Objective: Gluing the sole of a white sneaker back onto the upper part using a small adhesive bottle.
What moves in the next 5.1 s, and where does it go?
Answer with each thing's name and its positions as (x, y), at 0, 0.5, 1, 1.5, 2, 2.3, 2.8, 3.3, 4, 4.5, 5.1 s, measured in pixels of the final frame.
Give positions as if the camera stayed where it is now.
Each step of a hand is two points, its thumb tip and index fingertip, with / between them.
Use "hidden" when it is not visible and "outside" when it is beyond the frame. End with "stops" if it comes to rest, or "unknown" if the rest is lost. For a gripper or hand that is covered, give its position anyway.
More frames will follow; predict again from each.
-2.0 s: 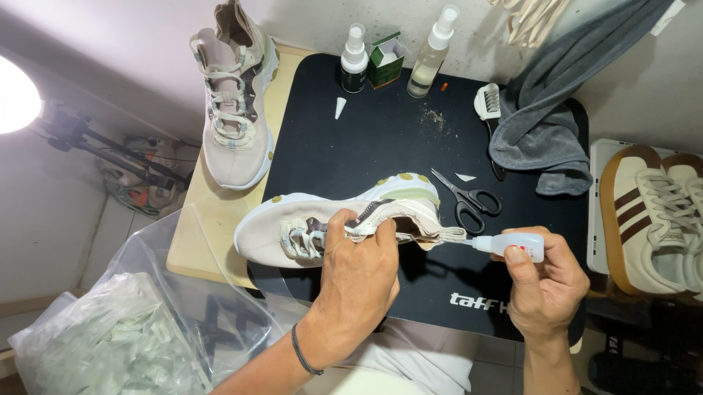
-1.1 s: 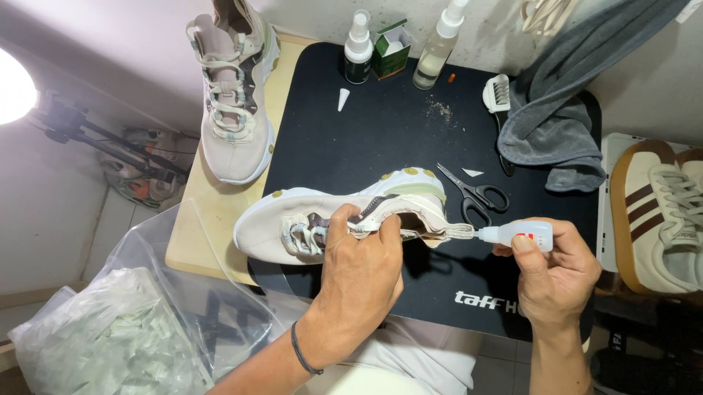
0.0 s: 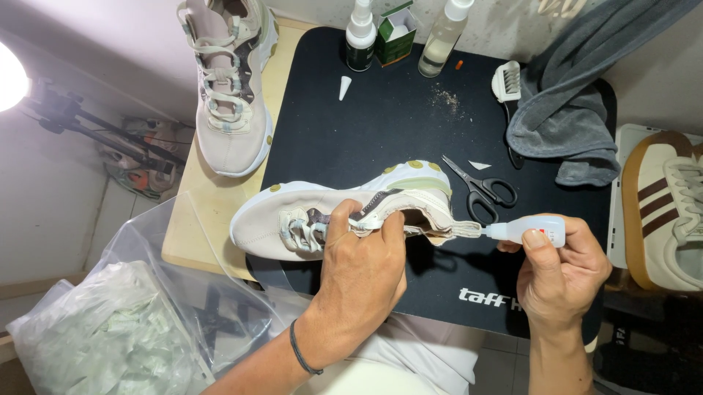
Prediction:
right hand: (531, 232)/(531, 229) (530, 230)/(530, 227) (528, 227)/(527, 225) (527, 226)/(526, 226) (525, 227)/(526, 225) (527, 226)/(526, 225) (526, 224)/(525, 223) stops

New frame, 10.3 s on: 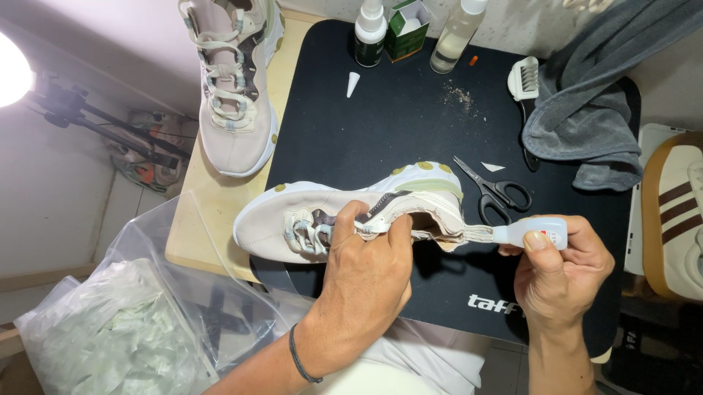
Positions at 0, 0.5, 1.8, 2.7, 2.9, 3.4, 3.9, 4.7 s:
small glue bottle with long nozzle: (534, 233) (537, 236) (542, 235) (564, 231) (580, 233) (596, 228) (564, 225) (568, 200)
left hand: (369, 258)/(394, 247) (369, 258)/(395, 245) (368, 259)/(395, 246) (402, 237)/(399, 246) (406, 235)/(403, 233) (408, 227)/(408, 227) (411, 230)/(409, 225) (416, 225)/(412, 219)
right hand: (530, 235)/(532, 231) (533, 238)/(536, 233) (540, 236)/(542, 233) (566, 232)/(562, 238) (587, 235)/(569, 236) (608, 231)/(585, 225) (560, 236)/(566, 213) (548, 205)/(569, 199)

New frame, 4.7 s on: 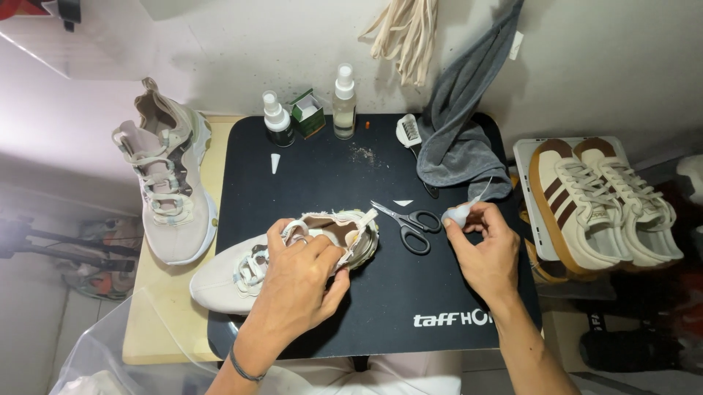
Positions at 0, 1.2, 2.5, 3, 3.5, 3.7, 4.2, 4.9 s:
white and beige sneaker: (286, 261) (289, 263) (297, 219) (319, 199) (335, 215) (335, 218) (338, 220) (344, 223)
left hand: (342, 265)/(339, 260) (346, 266)/(341, 262) (316, 239)/(280, 263) (333, 186)/(321, 213) (346, 205)/(320, 236) (344, 205)/(327, 234) (348, 210)/(331, 241) (355, 228)/(325, 256)
right hand: (449, 222)/(462, 214) (445, 232)/(475, 216) (329, 242)/(356, 141) (351, 195)/(384, 117) (366, 208)/(391, 135) (364, 209)/(389, 137) (366, 215)/(388, 134) (366, 220)/(388, 140)

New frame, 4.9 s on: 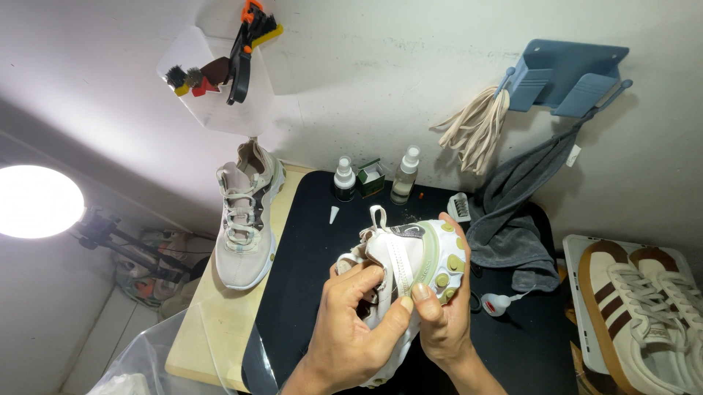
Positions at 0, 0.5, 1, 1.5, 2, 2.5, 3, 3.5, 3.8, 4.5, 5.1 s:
white and beige sneaker: (398, 286) (390, 290) (389, 291) (392, 292) (389, 292) (387, 293) (384, 295) stops
left hand: (410, 295)/(379, 314) (400, 287)/(373, 315) (399, 288)/(371, 319) (365, 271)/(385, 296) (382, 272)/(376, 290) (384, 270)/(367, 313) (392, 277)/(373, 314) (388, 272)/(383, 308) (385, 276)/(370, 318) (396, 291)/(384, 322) (400, 299)/(384, 305)
right hand: (417, 288)/(444, 219) (412, 293)/(437, 223) (410, 292)/(435, 225) (414, 286)/(437, 221) (411, 288)/(434, 223) (408, 283)/(428, 226) (402, 289)/(423, 222) (398, 294)/(420, 220) (400, 295)/(422, 222) (413, 285)/(424, 225) (428, 279)/(419, 228)

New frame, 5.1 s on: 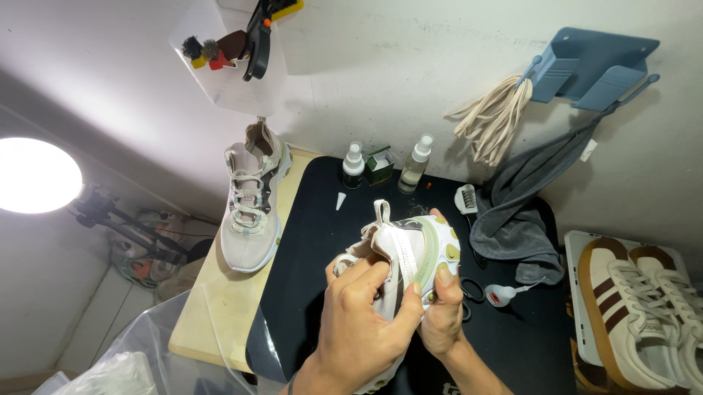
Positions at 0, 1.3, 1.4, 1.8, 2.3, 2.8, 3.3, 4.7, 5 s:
white and beige sneaker: (393, 283) (351, 268) (349, 269) (351, 281) (353, 289) (352, 295) stops
small glue bottle with long nozzle: (500, 295) (500, 295) (500, 295) (500, 295) (500, 295) (500, 295) (500, 295) (522, 359) (513, 351)
left hand: (414, 286)/(397, 292) (395, 293)/(380, 292) (390, 296)/(381, 292) (394, 319)/(385, 314) (401, 327)/(390, 329) (402, 328)/(392, 331) (400, 337)/(401, 331) (403, 343)/(406, 325) (408, 339)/(405, 329)
right hand: (441, 268)/(430, 217) (396, 303)/(416, 231) (390, 299)/(412, 236) (401, 325)/(417, 267) (409, 341)/(420, 284) (406, 341)/(423, 293) (407, 345)/(434, 298) (516, 367)/(512, 343) (507, 360)/(507, 337)

